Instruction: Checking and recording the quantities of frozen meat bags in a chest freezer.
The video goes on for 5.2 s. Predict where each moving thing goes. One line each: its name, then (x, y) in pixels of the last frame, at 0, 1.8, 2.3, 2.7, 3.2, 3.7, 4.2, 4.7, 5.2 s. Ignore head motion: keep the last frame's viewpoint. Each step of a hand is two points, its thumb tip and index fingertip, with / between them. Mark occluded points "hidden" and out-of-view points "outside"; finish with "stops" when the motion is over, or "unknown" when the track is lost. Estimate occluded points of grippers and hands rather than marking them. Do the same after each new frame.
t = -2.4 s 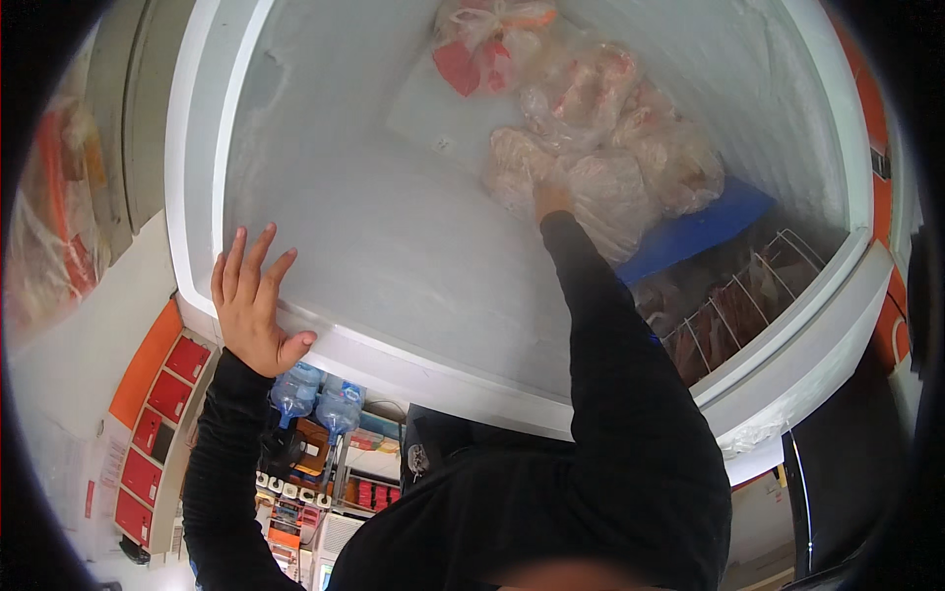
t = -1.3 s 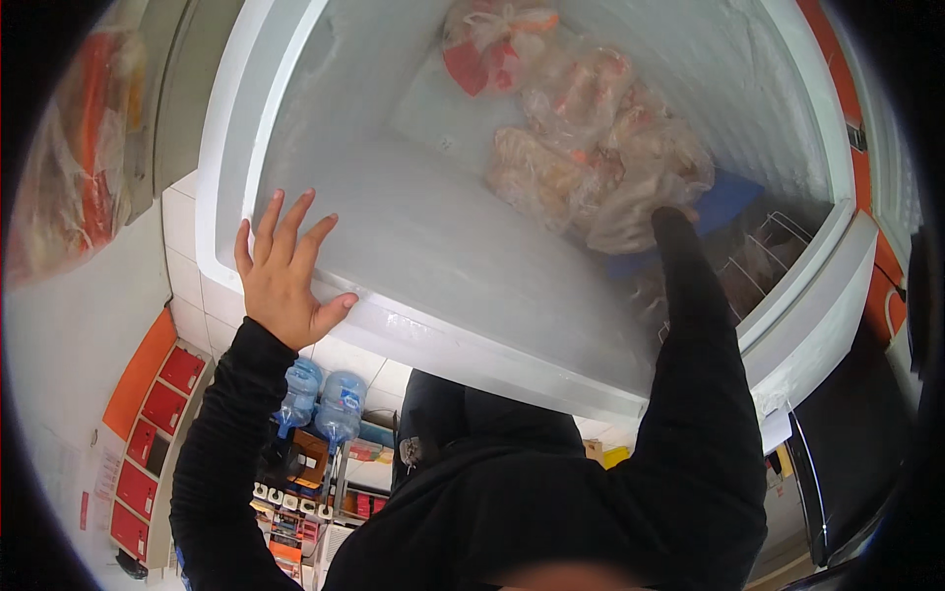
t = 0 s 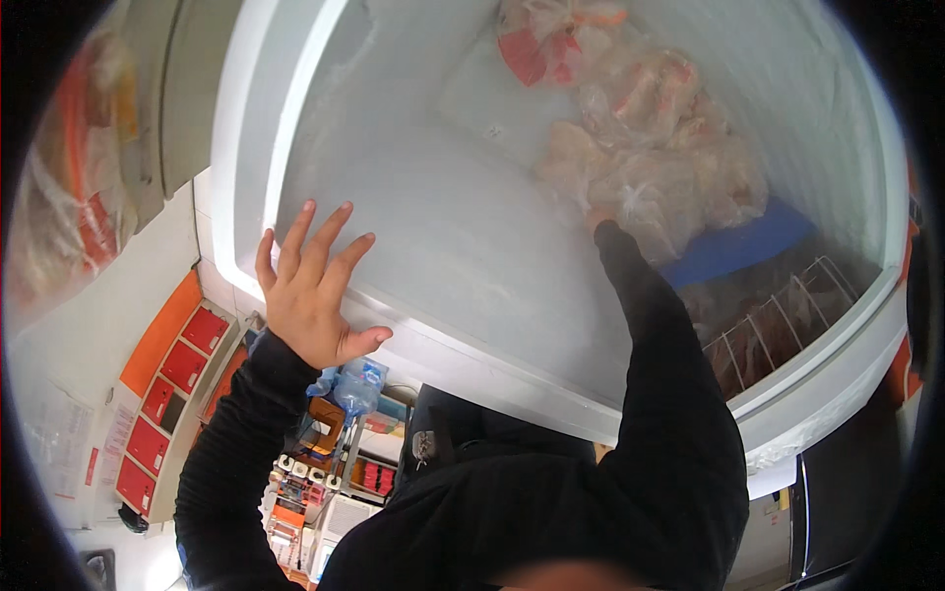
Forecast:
clear bag of pale orange frozen meat with white label: (579, 171) outside outside outside outside outside hidden outside outside
left hand: (395, 327)/(356, 240) (371, 460)/(345, 431) (314, 443)/(331, 421) (290, 425)/(329, 405) (267, 413)/(311, 396) (207, 494)/(312, 457) (346, 555)/(359, 579) (300, 524)/(317, 520) (318, 385)/(311, 372)
right hand: (584, 211)/(589, 210) (470, 485)/(449, 485) (411, 555)/(428, 575) (364, 510)/(368, 519) (357, 465)/(370, 458) (343, 496)/(351, 486) outside (445, 525)/(506, 563) (437, 416)/(481, 411)

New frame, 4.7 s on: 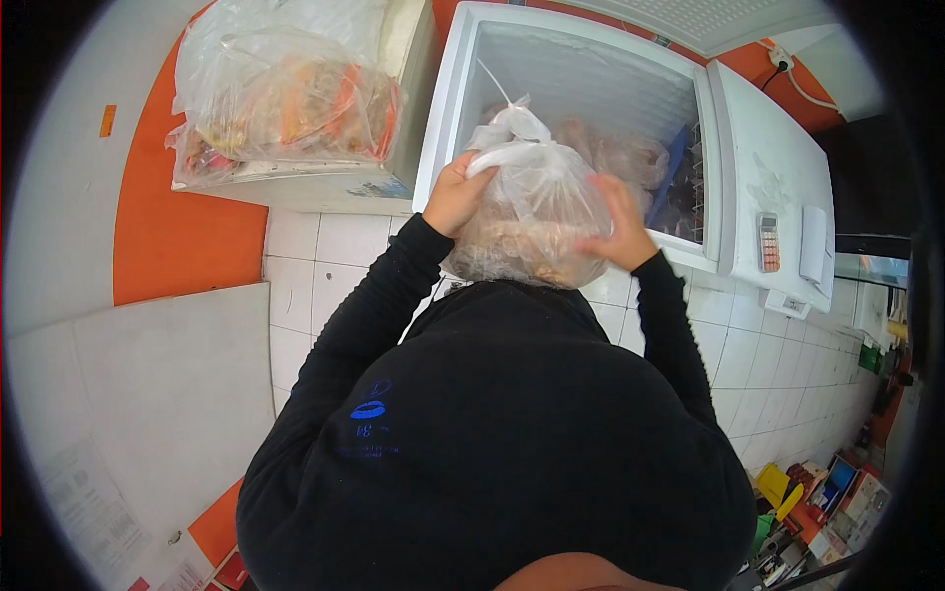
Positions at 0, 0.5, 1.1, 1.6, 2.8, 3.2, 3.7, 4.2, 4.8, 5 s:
clear bag of pale orange frozen meat with white label: (527, 214) (520, 204) (512, 204) (508, 207) (513, 198) stops
left hand: (501, 172)/(508, 159) (484, 215)/(481, 202) (477, 261)/(463, 205) (472, 254)/(466, 230) (518, 233)/(521, 216) (515, 233)/(513, 221) (508, 226)/(513, 216) (514, 234)/(509, 224) stops
right hand: (579, 233)/(594, 175) (551, 254)/(565, 221) (552, 260)/(562, 221) (542, 237)/(545, 202) (528, 236)/(528, 217) (523, 234)/(531, 227) (523, 230)/(527, 226) (527, 230)/(529, 223) (515, 237)/(520, 222) (516, 236)/(522, 225)

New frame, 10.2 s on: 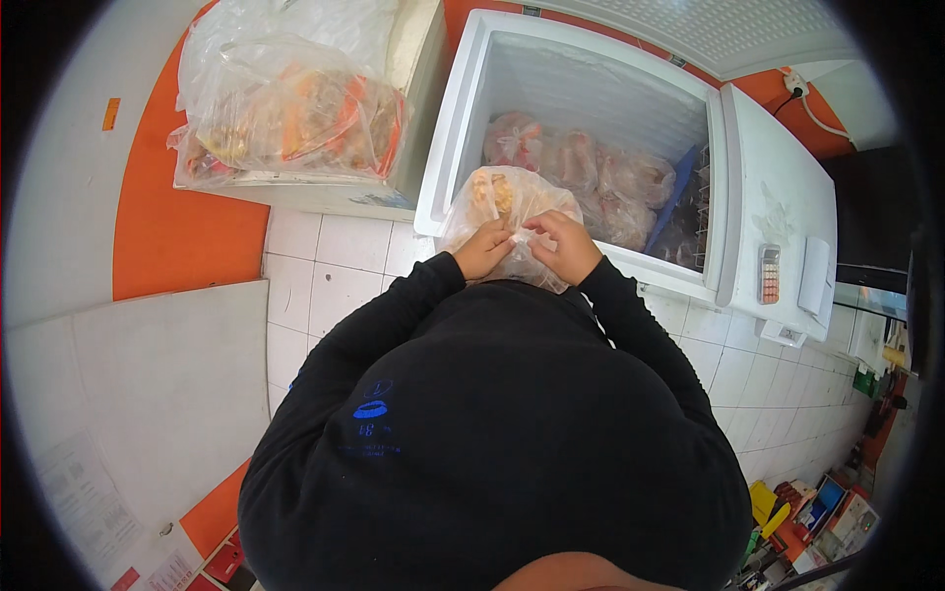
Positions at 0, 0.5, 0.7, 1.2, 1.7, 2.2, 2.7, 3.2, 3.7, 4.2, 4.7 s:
left hand: (512, 245)/(517, 239) (512, 244)/(509, 244) (513, 247)/(515, 242) (509, 244)/(513, 239) (513, 249)/(510, 245) (518, 246)/(519, 239) (515, 243)/(519, 235) (530, 242)/(531, 237) (519, 225)/(528, 238) (522, 228)/(527, 242) (526, 242)/(528, 233)
right hand: (531, 246)/(533, 229) (530, 248)/(538, 245) (524, 244)/(522, 255) (533, 245)/(524, 240) (528, 239)/(529, 236) (535, 250)/(521, 242) (533, 268)/(524, 238) (559, 235)/(526, 241) (542, 239)/(531, 219) (539, 233)/(527, 227) (543, 234)/(537, 245)

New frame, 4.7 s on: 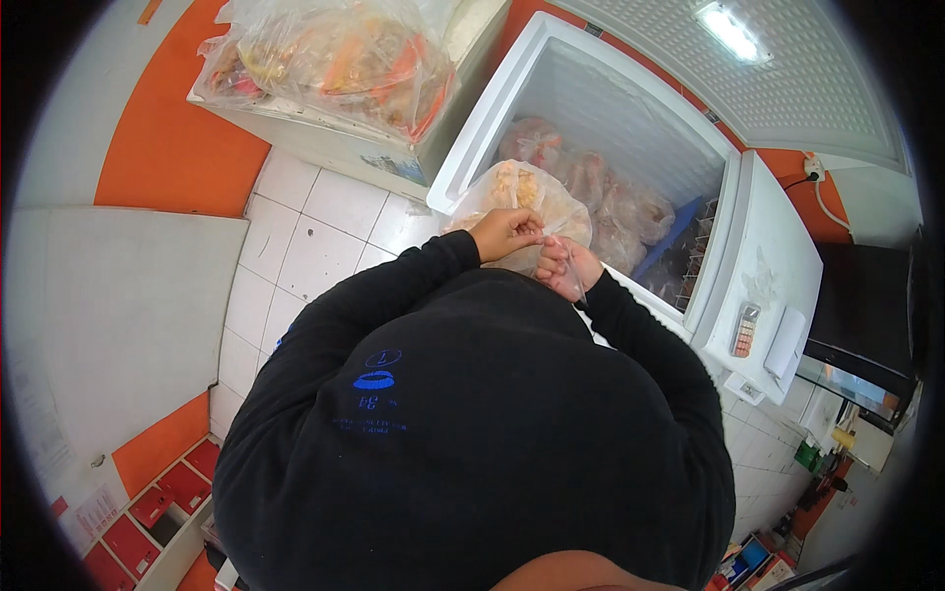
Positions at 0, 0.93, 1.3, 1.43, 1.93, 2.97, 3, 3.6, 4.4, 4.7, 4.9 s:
left hand: (537, 242)/(541, 235) (533, 239)/(529, 231) (532, 246)/(534, 238) (531, 242)/(533, 234) (530, 240)/(527, 231) (526, 238)/(523, 232) stops
right hand: (554, 240)/(545, 248) (547, 245)/(554, 244) (544, 241)/(544, 256) (544, 244)/(540, 259) (539, 246)/(543, 249) (529, 243)/(534, 250) (529, 244)/(533, 250) (525, 241)/(530, 249) (521, 242)/(527, 249) (537, 248)/(541, 252) (531, 249)/(535, 251)

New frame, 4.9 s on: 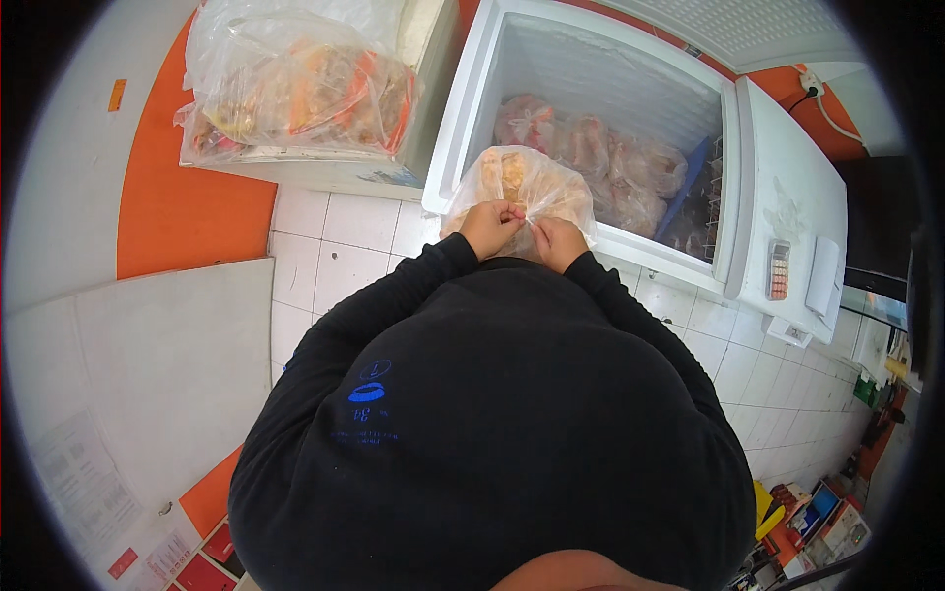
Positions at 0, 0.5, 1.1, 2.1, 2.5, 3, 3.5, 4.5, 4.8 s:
right hand: (533, 229)/(539, 231) (526, 229)/(526, 236) (528, 228)/(534, 233) (528, 220)/(535, 224) (529, 222)/(532, 222) (527, 223)/(531, 220) stops

